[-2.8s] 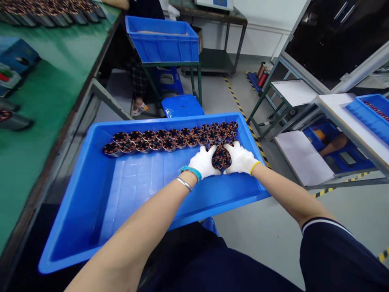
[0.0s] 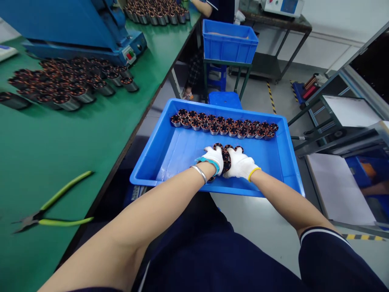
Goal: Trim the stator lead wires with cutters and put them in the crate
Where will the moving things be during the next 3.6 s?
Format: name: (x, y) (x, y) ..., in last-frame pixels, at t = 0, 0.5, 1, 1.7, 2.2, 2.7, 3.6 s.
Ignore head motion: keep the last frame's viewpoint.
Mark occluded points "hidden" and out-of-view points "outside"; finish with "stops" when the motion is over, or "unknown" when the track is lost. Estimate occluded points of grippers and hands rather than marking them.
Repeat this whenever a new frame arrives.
bunch of copper-wound stators: (225, 158) (226, 158) (225, 157) (225, 157) (226, 158) (170, 147) outside

